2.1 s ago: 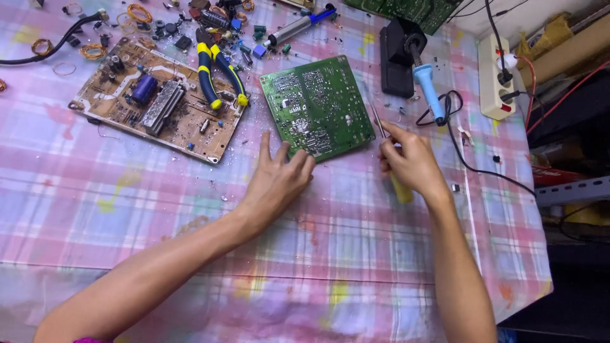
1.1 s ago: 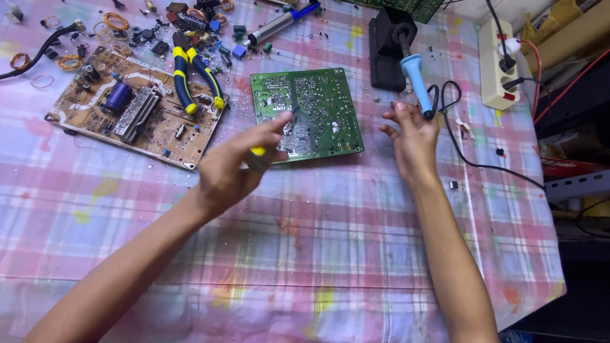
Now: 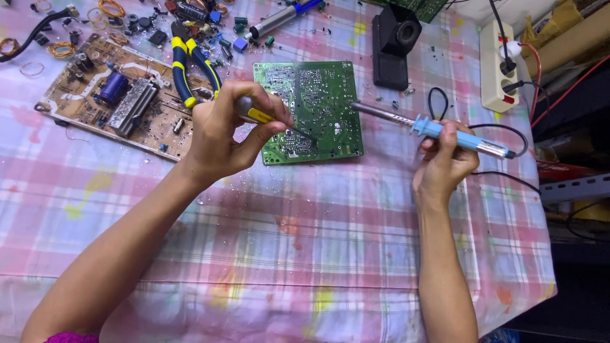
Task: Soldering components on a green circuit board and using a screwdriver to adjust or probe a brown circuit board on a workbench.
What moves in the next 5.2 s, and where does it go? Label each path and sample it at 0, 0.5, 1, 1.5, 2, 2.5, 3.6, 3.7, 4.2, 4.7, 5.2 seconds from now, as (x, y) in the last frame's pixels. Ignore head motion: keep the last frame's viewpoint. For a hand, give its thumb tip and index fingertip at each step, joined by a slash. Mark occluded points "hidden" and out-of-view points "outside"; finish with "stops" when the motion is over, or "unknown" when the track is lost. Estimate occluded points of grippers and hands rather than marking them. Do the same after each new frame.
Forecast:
blue soldering iron: (429, 128) (408, 132) (396, 148) (395, 146) (399, 145) (396, 147) (397, 144) (397, 144) (394, 145) (388, 149) (388, 149)
right hand: (451, 124)/(446, 126) (423, 128)/(422, 130) (418, 148)/(416, 150) (414, 145)/(414, 145) (420, 147)/(421, 145) (415, 147)/(415, 146) (417, 144)/(416, 144) (417, 144)/(416, 145) (414, 146)/(415, 146) (405, 154)/(407, 151) (405, 155)/(406, 152)

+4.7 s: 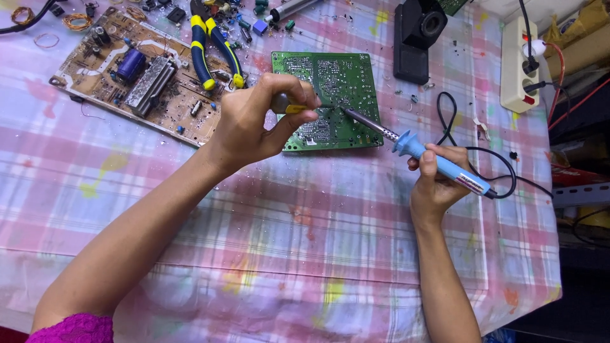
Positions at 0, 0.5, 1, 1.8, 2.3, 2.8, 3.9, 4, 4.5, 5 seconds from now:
blue soldering iron: (411, 145) (411, 145) (390, 155) (405, 150) (408, 146) (409, 145) (422, 146) (431, 143) (442, 148) (416, 145)
right hand: (429, 151)/(430, 149) (429, 152)/(429, 149) (392, 165)/(403, 166) (420, 160)/(424, 158) (425, 151)/(426, 151) (428, 150)/(428, 149) (446, 148)/(444, 150) (457, 148)/(454, 148) (464, 151)/(464, 151) (441, 145)/(438, 148)

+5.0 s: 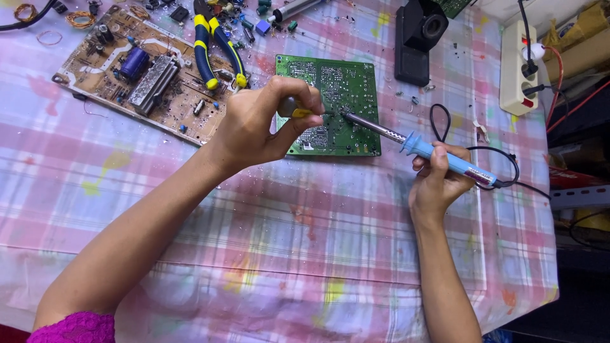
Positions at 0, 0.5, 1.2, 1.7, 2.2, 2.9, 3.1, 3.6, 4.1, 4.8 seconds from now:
blue soldering iron: (417, 146) (421, 145) (420, 144) (443, 146) (461, 154) (466, 150) (463, 147) (423, 143) stops
right hand: (442, 146)/(439, 149) (448, 144)/(443, 145) (446, 143)/(442, 145) (470, 146)/(466, 150) (490, 157)/(484, 164) (486, 155)/(479, 155) (490, 146)/(482, 153) (447, 144)/(444, 146) stops

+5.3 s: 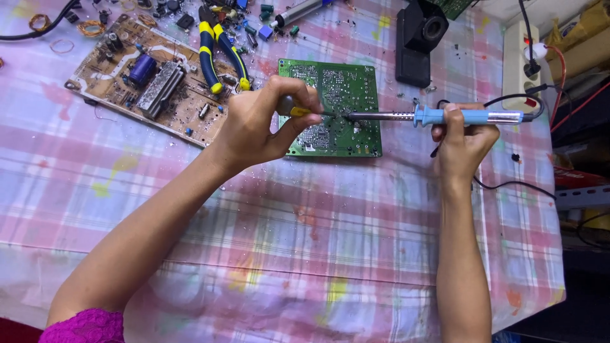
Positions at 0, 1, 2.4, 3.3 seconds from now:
yellow-handled screwdriver: (306, 111) (304, 108) (304, 111) (296, 123)
blue soldering iron: (429, 116) (430, 125) (394, 75) (483, 123)
left hand: (319, 116)/(307, 100) (320, 110)/(306, 100) (318, 116)/(307, 101) (324, 150)/(331, 153)
right hand: (452, 104)/(449, 114) (453, 114)/(449, 121) (395, 58)/(401, 59) (508, 129)/(503, 128)

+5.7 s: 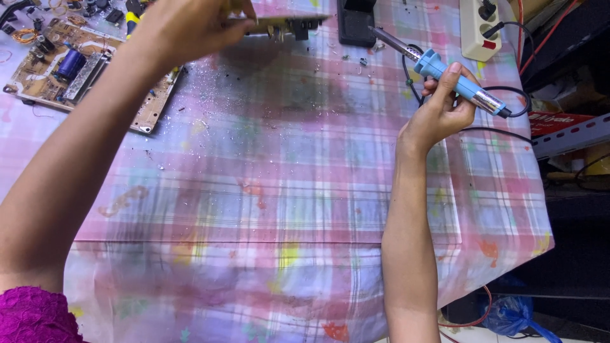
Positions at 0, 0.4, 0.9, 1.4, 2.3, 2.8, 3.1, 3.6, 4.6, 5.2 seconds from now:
green circuit board: (276, 25) (263, 68) (257, 77) stops
yellow-handled screwdriver: hidden (204, 84) (217, 106) (216, 105) (216, 108) (202, 93) (174, 82) (156, 75) (188, 92) (190, 93)
blue soldering iron: (433, 66) (426, 66) (390, 73) (378, 80) (362, 87) (369, 83) (363, 83) stops
left hand: (245, 34)/(245, 25) (242, 96)/(244, 108) (267, 140)/(259, 137) (265, 139)/(257, 138) (263, 135)/(255, 139) (249, 120)/(237, 128) (188, 91)/(179, 107) (158, 72)/(145, 67) (204, 99)/(182, 86) (207, 99)/(185, 87)
right hand: (459, 68)/(452, 69) (452, 66)/(446, 66) (414, 63)/(407, 67) (404, 66)/(396, 73) (385, 69)/(381, 77) (390, 70)/(389, 80) (383, 68)/(379, 78) (380, 69)/(376, 78) (381, 70)/(378, 80) (384, 69)/(382, 80)

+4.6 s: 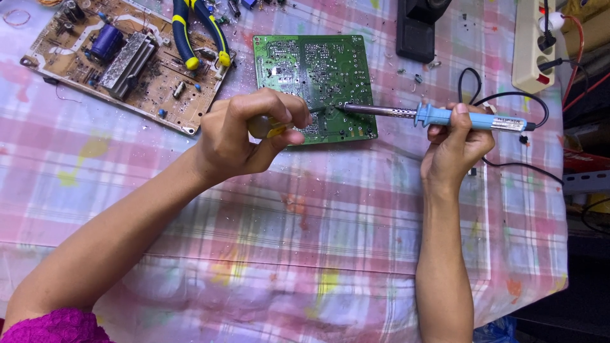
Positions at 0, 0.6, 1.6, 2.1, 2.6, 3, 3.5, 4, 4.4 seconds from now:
yellow-handled screwdriver: (284, 125) (285, 125) (285, 126) (283, 127) (270, 108) (265, 102) (268, 121) (262, 113) (262, 114)
blue soldering iron: (431, 115) (433, 115) (430, 117) (430, 117) (399, 81) (382, 81) (425, 117) (430, 127) (427, 128)
left hand: (299, 133)/(280, 118) (300, 133)/(282, 119) (304, 135)/(289, 122) (304, 132)/(287, 118) (286, 112)/(266, 95) (283, 105)/(260, 83) (284, 126)/(271, 109) (281, 118)/(266, 98) (280, 117)/(264, 100)
right hand: (459, 106)/(451, 114) (463, 106)/(455, 114) (465, 104)/(456, 109) (463, 104)/(455, 109) (406, 61)/(413, 64) (383, 65)/(392, 62) (451, 104)/(448, 112) (460, 120)/(450, 128) (457, 120)/(449, 130)

